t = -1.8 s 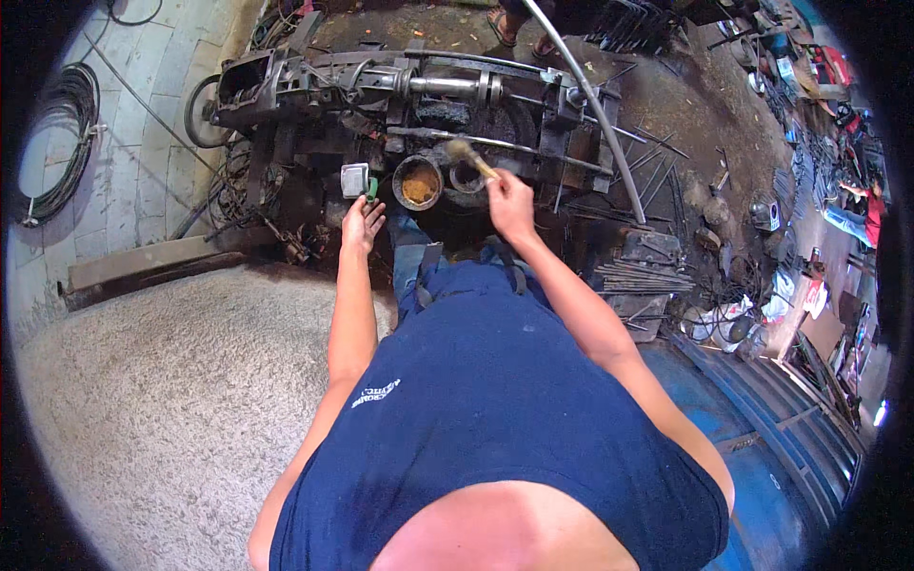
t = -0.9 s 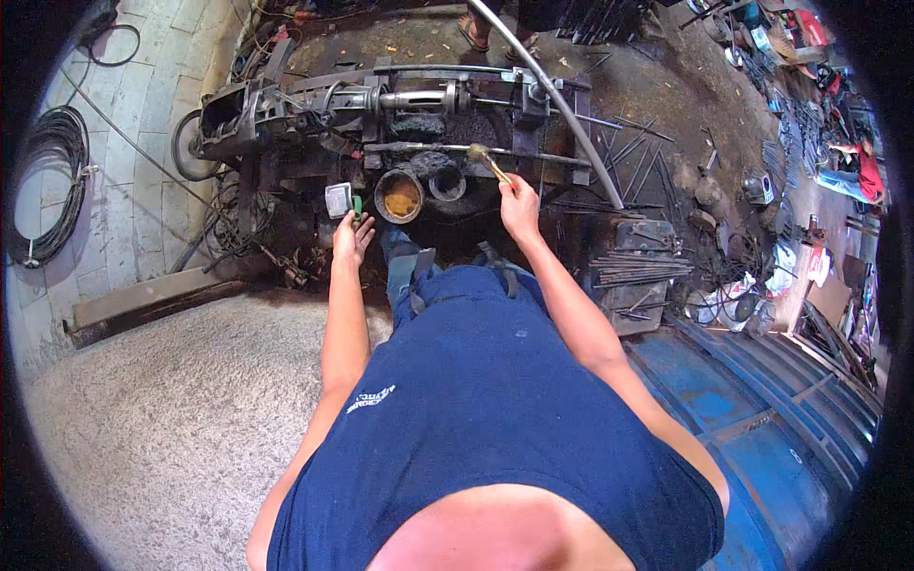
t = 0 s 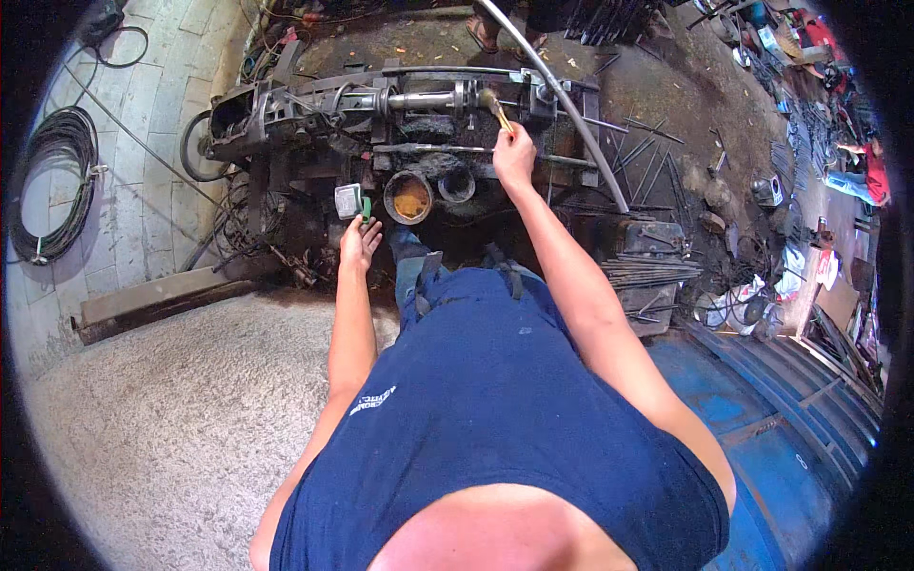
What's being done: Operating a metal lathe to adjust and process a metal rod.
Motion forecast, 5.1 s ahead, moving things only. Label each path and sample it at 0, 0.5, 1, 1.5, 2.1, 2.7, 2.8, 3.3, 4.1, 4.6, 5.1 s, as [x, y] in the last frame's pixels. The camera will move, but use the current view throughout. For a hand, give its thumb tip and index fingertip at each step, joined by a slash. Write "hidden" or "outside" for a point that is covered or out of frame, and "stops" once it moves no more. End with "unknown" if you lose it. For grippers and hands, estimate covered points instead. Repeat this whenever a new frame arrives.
wooden-handled brush: [497, 111] [499, 146] [490, 154] [499, 164] [493, 115] [504, 161] [501, 156] [492, 122] [516, 171] [509, 168] [501, 150]
right hand: [506, 128]/[509, 125] [507, 165]/[510, 158] [498, 170]/[500, 167] [510, 183]/[513, 178] [496, 135]/[499, 135] [512, 177]/[515, 172] [511, 171]/[514, 168] [494, 139]/[500, 141] [530, 190]/[531, 185] [523, 186]/[523, 183] [511, 168]/[513, 164]

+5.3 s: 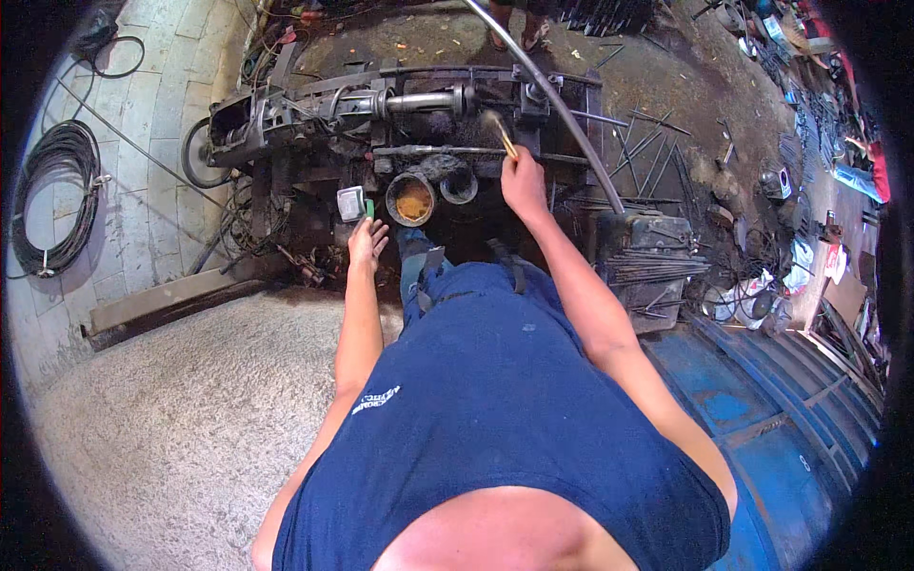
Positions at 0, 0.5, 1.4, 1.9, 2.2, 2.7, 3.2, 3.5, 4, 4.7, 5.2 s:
wooden-handled brush: [503, 136] [490, 152] [499, 156] [498, 155] [497, 154] [497, 156] [498, 130] [489, 100] [500, 158] [499, 158] [499, 149]
right hand: [509, 157]/[513, 154] [494, 171]/[501, 171] [505, 179]/[511, 163] [503, 180]/[507, 165] [502, 181]/[508, 167] [503, 181]/[509, 165] [504, 153]/[512, 139] [490, 127]/[499, 109] [507, 177]/[512, 164] [505, 180]/[510, 165] [503, 168]/[510, 153]

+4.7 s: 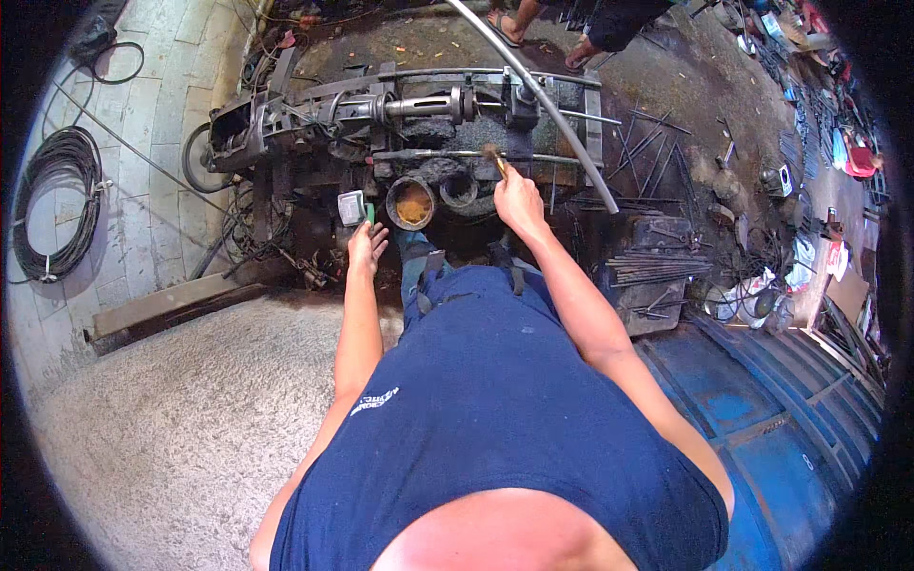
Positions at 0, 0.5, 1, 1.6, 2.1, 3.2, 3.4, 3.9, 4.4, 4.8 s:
wooden-handled brush: [498, 161] [498, 152] [489, 140] [571, 195] [570, 186] [569, 178] stops
right hand: [504, 183]/[510, 168] [503, 171]/[509, 156] [495, 159]/[500, 146] [578, 211]/[574, 210] [571, 198]/[566, 200] [510, 102]/[516, 86] [518, 62]/[535, 43] [513, 71]/[524, 59] [511, 72]/[523, 66] [509, 75]/[521, 71]

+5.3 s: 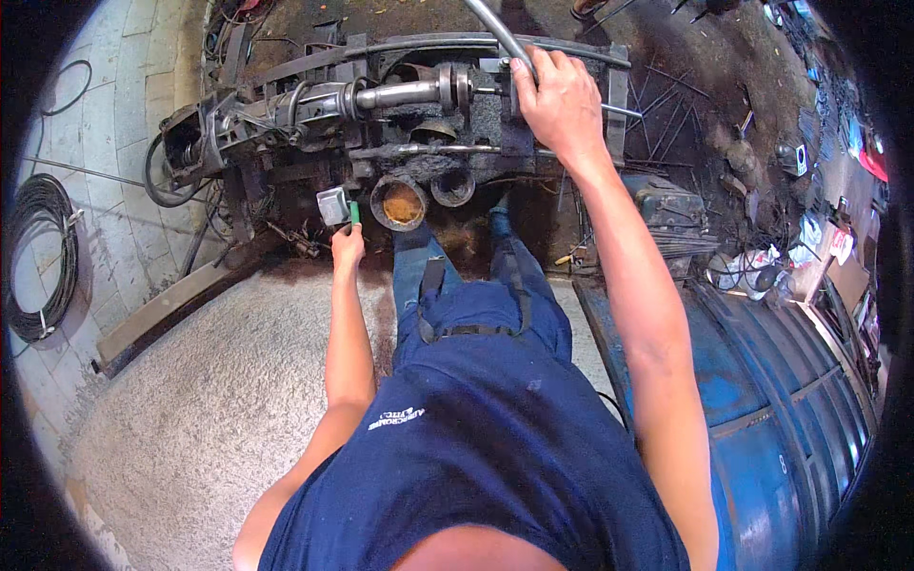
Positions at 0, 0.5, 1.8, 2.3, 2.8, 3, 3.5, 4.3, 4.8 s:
thin metal rod: [561, 188] [561, 188] [561, 188] [561, 188] [561, 181] [557, 172] [560, 227] [197, 171] [197, 176]
dark metal handwheel: [171, 168] [171, 168] [171, 168] [171, 168] [171, 168] [171, 168] [171, 168] [180, 156] [196, 150]
left hand: [355, 221]/[357, 230] [357, 224]/[357, 228] [362, 228]/[365, 235] [385, 230]/[375, 231] [371, 255]/[363, 250] [373, 265]/[363, 256] [318, 196]/[305, 178] [158, 160]/[146, 156] [157, 155]/[166, 157]
right hand: [518, 65]/[533, 59] [513, 64]/[529, 55] [510, 63]/[525, 52] [512, 64]/[528, 37] [551, 196]/[566, 199] [548, 185]/[558, 182] [560, 274]/[562, 267] [214, 201]/[221, 184] [209, 187]/[202, 190]

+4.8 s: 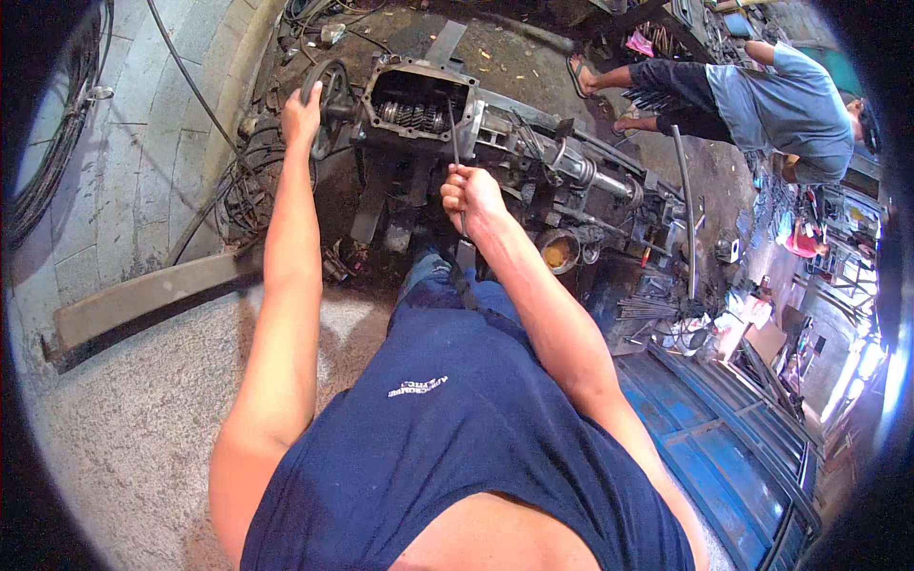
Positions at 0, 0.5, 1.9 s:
thin metal rod: [456, 150] [498, 123] [517, 176]
right hand: [457, 169]/[453, 168] [531, 120]/[539, 124] [551, 221]/[551, 231]

